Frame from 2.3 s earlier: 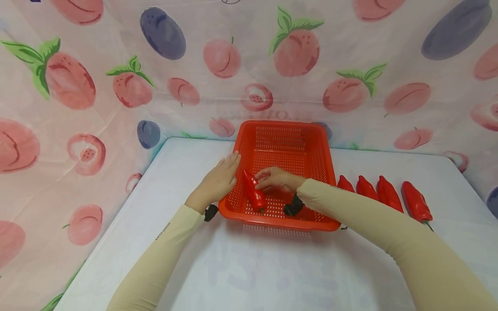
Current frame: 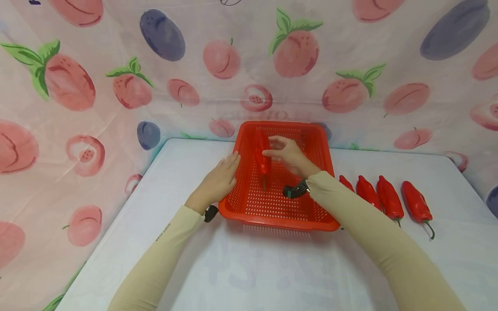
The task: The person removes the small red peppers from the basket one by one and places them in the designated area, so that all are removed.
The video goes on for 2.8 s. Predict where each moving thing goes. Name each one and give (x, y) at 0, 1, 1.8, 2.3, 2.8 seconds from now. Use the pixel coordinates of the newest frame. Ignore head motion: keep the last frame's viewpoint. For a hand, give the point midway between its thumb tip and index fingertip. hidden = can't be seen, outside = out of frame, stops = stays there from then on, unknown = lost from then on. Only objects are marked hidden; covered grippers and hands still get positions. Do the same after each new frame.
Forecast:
small red pepper: (262, 155) (281, 131) (313, 136) (331, 143) (359, 152)
right hand: (267, 145) (284, 125) (315, 130) (332, 136) (363, 142)

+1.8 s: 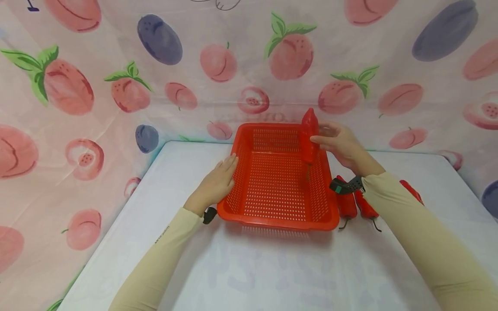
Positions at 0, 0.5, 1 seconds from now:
small red pepper: (309, 136) (327, 144) (355, 152)
right hand: (311, 131) (328, 136) (358, 143)

